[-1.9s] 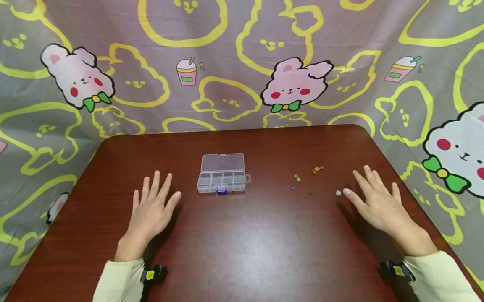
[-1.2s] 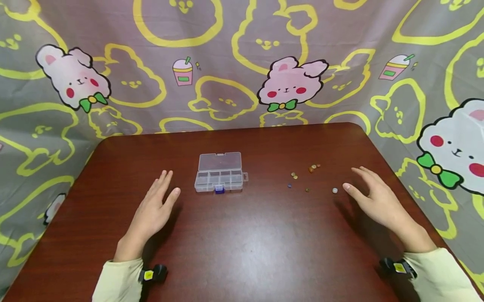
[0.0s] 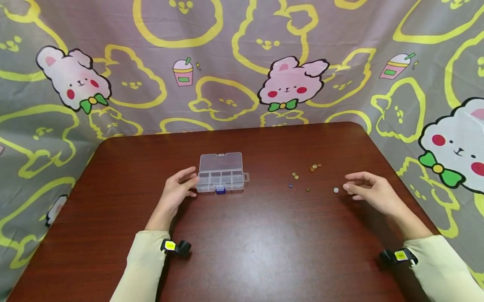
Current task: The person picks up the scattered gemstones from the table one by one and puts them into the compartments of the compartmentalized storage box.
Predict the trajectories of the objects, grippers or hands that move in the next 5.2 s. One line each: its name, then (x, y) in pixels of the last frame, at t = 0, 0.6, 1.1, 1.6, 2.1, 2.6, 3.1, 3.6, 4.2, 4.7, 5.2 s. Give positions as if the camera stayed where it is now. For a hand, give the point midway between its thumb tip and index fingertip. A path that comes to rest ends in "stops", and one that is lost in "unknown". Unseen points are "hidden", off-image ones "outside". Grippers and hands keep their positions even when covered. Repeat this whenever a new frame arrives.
white gemstone: (336, 190) (336, 190) (336, 190) (336, 190) (336, 191) (337, 192) (332, 191) (319, 187) (304, 188) (291, 188) (278, 186)
right hand: (346, 182) (340, 186) (338, 188) (337, 190) (335, 191) (336, 192) (331, 191) (318, 188) (304, 189) (290, 189) (277, 186)

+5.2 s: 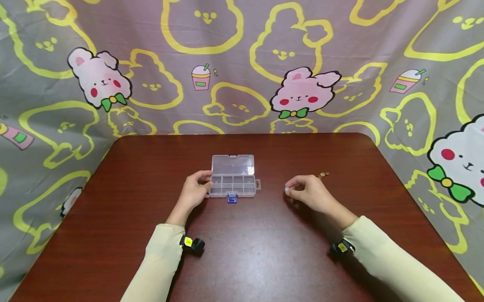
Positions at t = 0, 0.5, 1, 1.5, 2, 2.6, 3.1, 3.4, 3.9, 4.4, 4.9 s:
white gemstone: (287, 190) (273, 186) (256, 184) (240, 181) (228, 179) (219, 178) (216, 178) (215, 178) (216, 181) stops
right hand: (286, 191) (272, 187) (254, 185) (238, 183) (227, 180) (218, 180) (215, 179) (214, 179) (214, 179) (237, 180) (267, 191)

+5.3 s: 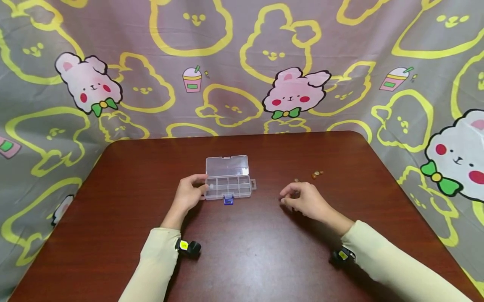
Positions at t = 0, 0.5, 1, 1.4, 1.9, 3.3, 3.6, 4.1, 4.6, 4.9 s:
olive green gemstone: (309, 196) (309, 196) (309, 196) (309, 196) (309, 196) (310, 196) (310, 195) (308, 195) (302, 195) (297, 195)
right hand: (282, 200) (299, 204) (312, 203) (317, 200) (312, 197) (312, 198) (312, 197) (310, 197) (304, 198) (300, 197)

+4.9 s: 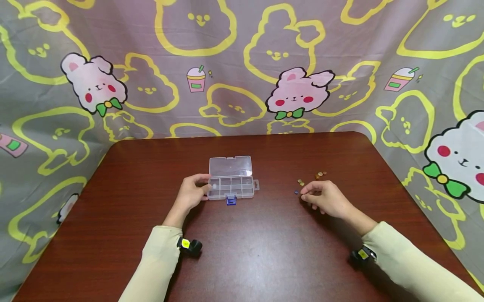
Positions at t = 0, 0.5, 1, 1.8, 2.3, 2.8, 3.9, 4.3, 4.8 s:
olive green gemstone: (300, 195) (292, 194) (282, 192) (266, 189) (257, 188) (250, 185) (233, 181) (228, 180) (224, 179)
right hand: (303, 198) (294, 195) (283, 194) (267, 191) (258, 191) (251, 188) (232, 182) (229, 181) (224, 181)

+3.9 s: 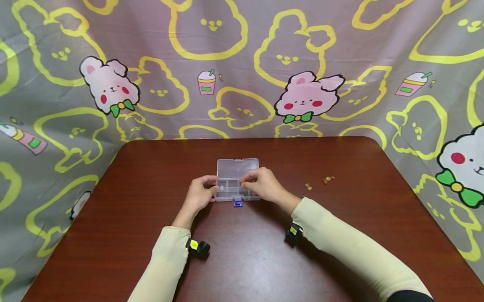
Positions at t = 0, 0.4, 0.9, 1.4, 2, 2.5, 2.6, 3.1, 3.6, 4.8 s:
olive green gemstone: (240, 183) (236, 181) (232, 181) (230, 181) hidden hidden hidden hidden hidden hidden
right hand: (240, 184) (236, 183) (232, 182) (231, 182) (234, 181) (249, 181) (253, 181) (276, 189) (296, 194) (304, 196)

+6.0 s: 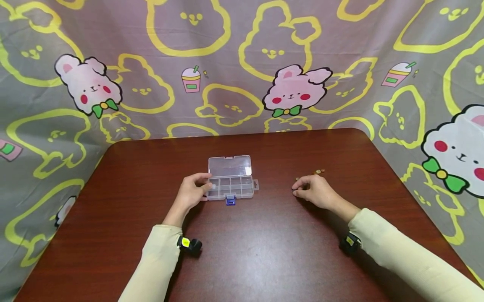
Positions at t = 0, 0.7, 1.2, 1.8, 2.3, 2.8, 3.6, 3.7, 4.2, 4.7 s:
blue gemstone: (293, 190) (279, 188) (265, 186) (252, 183) (243, 181) (238, 180) (233, 180) (233, 180) hidden hidden
right hand: (295, 192) (280, 190) (266, 188) (252, 184) (243, 181) (237, 181) (233, 182) (233, 182) (234, 182) (241, 181)

